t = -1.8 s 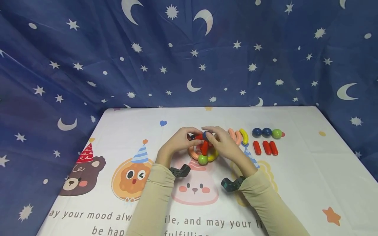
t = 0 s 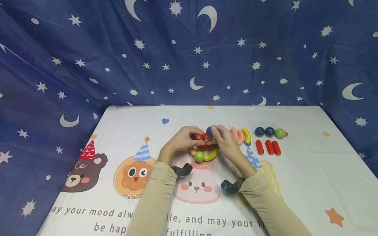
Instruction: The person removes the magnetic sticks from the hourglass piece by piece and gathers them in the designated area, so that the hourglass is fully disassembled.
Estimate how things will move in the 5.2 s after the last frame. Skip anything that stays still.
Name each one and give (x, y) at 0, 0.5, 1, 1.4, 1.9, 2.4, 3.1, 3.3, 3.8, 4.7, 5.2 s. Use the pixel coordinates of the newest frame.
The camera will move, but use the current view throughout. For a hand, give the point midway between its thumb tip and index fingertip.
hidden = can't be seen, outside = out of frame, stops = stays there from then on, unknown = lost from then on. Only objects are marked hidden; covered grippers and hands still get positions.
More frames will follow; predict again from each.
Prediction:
dark blue magnetic ball: (210, 131) (213, 129) (219, 130) (228, 129) (248, 126) (279, 128) (297, 137) (295, 137) stops
right hand: (209, 129) (212, 126) (216, 128) (226, 128) (248, 126) (278, 127) (295, 136) (295, 136) (293, 135) (294, 134) (290, 122)

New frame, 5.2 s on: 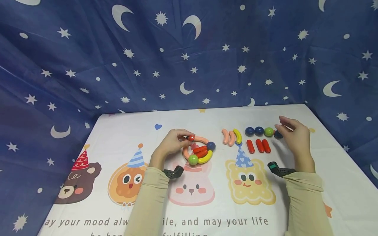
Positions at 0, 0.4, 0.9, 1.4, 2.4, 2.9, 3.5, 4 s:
red magnetic stick: (202, 154) (202, 154) (202, 154) (201, 154) (206, 146) (221, 133) (258, 119) (279, 135)
right hand: (276, 121) (218, 132) (204, 149) (201, 152) (208, 145) (223, 134) (260, 122) (279, 139)

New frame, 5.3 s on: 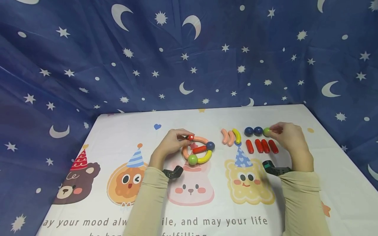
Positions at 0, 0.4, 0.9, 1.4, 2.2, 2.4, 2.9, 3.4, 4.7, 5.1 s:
red magnetic stick: (200, 149) (196, 150) (196, 150) (198, 145) (212, 139) (213, 140) (215, 140) (221, 133) (280, 142) (280, 145)
right hand: (265, 134) (199, 149) (199, 149) (200, 146) (209, 144) (210, 144) (211, 146) (217, 134) (279, 143) (280, 145)

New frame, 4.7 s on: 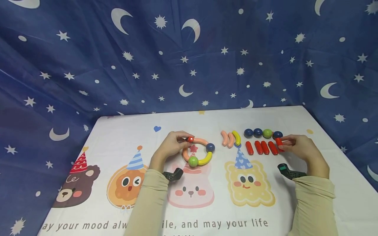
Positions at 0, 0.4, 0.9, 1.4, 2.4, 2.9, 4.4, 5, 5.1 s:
red magnetic stick: (190, 140) (191, 139) (191, 139) (192, 139) (195, 140) (202, 132) (285, 148) stops
right hand: (279, 144) (280, 147) (281, 144) (204, 137) (193, 142) (202, 132) (284, 145) (284, 133) (273, 127)

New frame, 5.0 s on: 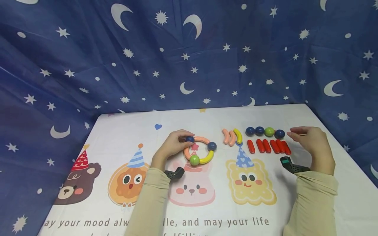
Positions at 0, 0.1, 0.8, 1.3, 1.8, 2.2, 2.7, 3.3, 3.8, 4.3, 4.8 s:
dark blue magnetic ball: (212, 146) (212, 146) (212, 145) (211, 145) (214, 141) (213, 140) (210, 140) (218, 145) (216, 144) (228, 136) (260, 127)
yellow curved magnetic stick: (207, 159) (207, 159) (207, 159) (207, 159) (208, 157) (210, 155) (208, 153) (208, 152) (205, 151) stops
right hand: (286, 132) (276, 126) (209, 145) (210, 147) (209, 141) (213, 138) (208, 137) (214, 148) (211, 148) (220, 139) (256, 127)

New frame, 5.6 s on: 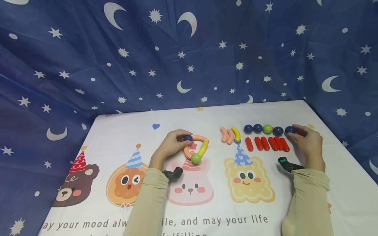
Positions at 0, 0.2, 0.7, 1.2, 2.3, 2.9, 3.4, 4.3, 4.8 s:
yellow curved magnetic stick: (203, 149) (203, 149) (203, 149) (203, 149) (201, 153) (204, 155) (207, 154) (223, 129) (221, 132)
right hand: (291, 129) (289, 129) (288, 129) (283, 117) (196, 159) (198, 158) (202, 158) (219, 130) (219, 127)

